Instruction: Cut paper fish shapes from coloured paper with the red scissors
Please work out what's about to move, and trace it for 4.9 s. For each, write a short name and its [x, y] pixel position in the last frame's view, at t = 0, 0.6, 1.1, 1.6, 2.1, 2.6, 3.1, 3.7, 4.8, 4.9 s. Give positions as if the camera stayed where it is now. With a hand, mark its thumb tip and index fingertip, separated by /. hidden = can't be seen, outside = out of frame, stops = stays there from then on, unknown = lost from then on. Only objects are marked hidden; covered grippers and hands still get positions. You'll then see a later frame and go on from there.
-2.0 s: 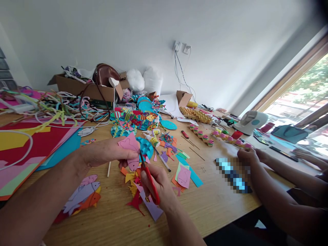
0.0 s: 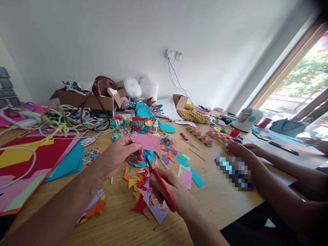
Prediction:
red-handled scissors: [157, 178] [156, 174] [155, 173] [156, 173] [155, 173] [156, 174] [155, 174] [156, 176] [164, 146] [166, 148]
pink paper with fish outline: [146, 142] [146, 144] [147, 144] [147, 145] [147, 146] [148, 147] [148, 148] [147, 146] [145, 158] [144, 155]
left hand: [144, 146]/[142, 153] [145, 147]/[145, 152] [146, 148]/[146, 151] [146, 148]/[146, 153] [145, 149]/[145, 154] [145, 149]/[145, 153] [145, 150]/[145, 155] [144, 149]/[142, 153] [149, 160]/[148, 164] [149, 156]/[149, 159]
right hand: [146, 172]/[152, 190] [146, 172]/[152, 186] [146, 171]/[152, 186] [147, 171]/[152, 187] [146, 172]/[151, 188] [146, 173]/[153, 188] [147, 172]/[154, 187] [148, 174]/[156, 187] [151, 152]/[158, 150] [156, 150]/[160, 153]

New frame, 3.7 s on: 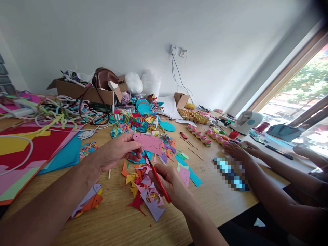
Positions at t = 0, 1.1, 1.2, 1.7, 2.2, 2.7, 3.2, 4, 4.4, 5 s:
red-handled scissors: [155, 173] [166, 144] [167, 145] [160, 173] [160, 172] [159, 172] [159, 169] [158, 170] [158, 168] [162, 153]
pink paper with fish outline: [148, 143] [145, 155] [145, 151] [144, 146] [145, 147] [144, 146] [145, 144] [143, 144] [142, 144] [145, 146]
left hand: [145, 145]/[143, 149] [149, 157]/[149, 160] [149, 153]/[150, 156] [146, 147]/[147, 147] [149, 148]/[147, 152] [147, 149]/[150, 147] [148, 149]/[149, 144] [150, 151]/[150, 146] [149, 151]/[151, 139] [153, 153]/[153, 144]
right hand: [147, 171]/[155, 184] [152, 149]/[159, 147] [157, 147]/[161, 150] [151, 170]/[157, 183] [150, 170]/[155, 183] [150, 169]/[156, 182] [152, 167]/[154, 182] [151, 167]/[153, 182] [150, 166]/[155, 180] [150, 152]/[154, 158]

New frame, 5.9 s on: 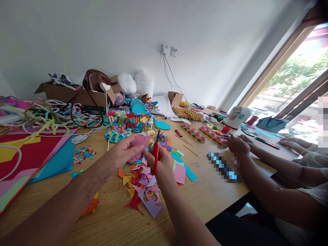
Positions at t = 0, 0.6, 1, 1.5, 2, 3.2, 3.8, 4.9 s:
red-handled scissors: [156, 150] [153, 156] [144, 170] [143, 167] [147, 166] [149, 169] stops
pink paper with fish outline: [139, 146] [139, 143] [135, 140] [137, 140] [139, 144] [138, 146] stops
left hand: [147, 146]/[149, 140] [142, 150]/[145, 140] [141, 146]/[141, 140] [142, 148]/[141, 144] [146, 146]/[146, 140] [146, 147]/[142, 152] [145, 147]/[142, 152] [147, 151]/[143, 156]
right hand: [142, 152]/[149, 155] [142, 154]/[147, 161] [137, 166]/[141, 174] [135, 161]/[139, 173] [140, 162]/[139, 176] [142, 163]/[140, 179] stops

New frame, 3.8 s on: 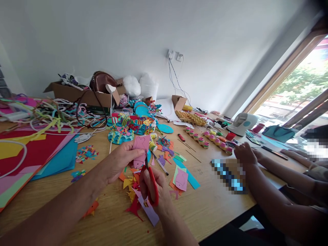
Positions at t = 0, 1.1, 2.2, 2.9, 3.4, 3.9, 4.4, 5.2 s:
pink paper with fish outline: [140, 150] [141, 152] [141, 154] [139, 153] [141, 155] stops

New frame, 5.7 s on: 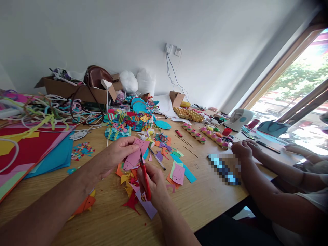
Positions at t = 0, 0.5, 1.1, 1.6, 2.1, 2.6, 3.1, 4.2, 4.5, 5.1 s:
red-handled scissors: [143, 171] [142, 171] [149, 179] [149, 179] [150, 178] [150, 179] [151, 179] [151, 181] [150, 181] [150, 177]
pink paper with fish outline: [135, 154] [132, 156] [145, 157] [145, 158] [148, 158] [149, 159] [150, 159] [148, 161] [145, 163] [143, 167]
left hand: [145, 146]/[142, 150] [144, 144]/[137, 150] [146, 146]/[142, 150] [148, 148]/[142, 153] [147, 148]/[142, 154] [149, 149]/[143, 155] [149, 150]/[144, 156] [148, 148]/[143, 157] [147, 148]/[142, 156] [146, 150]/[141, 159]
right hand: [137, 168]/[142, 181] [135, 169]/[140, 181] [141, 163]/[139, 179] [142, 164]/[137, 178] [142, 163]/[139, 179] [143, 162]/[140, 179] [143, 164]/[142, 181] [142, 163]/[141, 180] [140, 166]/[139, 181] [141, 166]/[137, 179]

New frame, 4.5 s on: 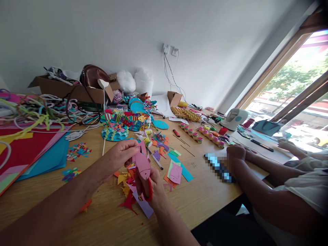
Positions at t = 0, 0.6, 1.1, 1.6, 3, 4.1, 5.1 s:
red-handled scissors: [147, 180] [147, 176] [141, 174] [139, 174] [139, 174] [139, 171] [149, 166]
pink paper with fish outline: [142, 163] [139, 167] [130, 171] [121, 169] [117, 167] [123, 153] [137, 146]
left hand: [144, 148]/[138, 155] [143, 150]/[138, 159] [136, 154]/[129, 160] [133, 154]/[126, 159] [135, 152]/[125, 159] [132, 159]/[133, 152] [151, 154]/[149, 148]
right hand: [137, 165]/[136, 181] [137, 166]/[133, 178] [134, 169]/[135, 183] [130, 170]/[137, 184] [131, 171]/[138, 185] [132, 167]/[136, 181] [145, 157]/[138, 170]

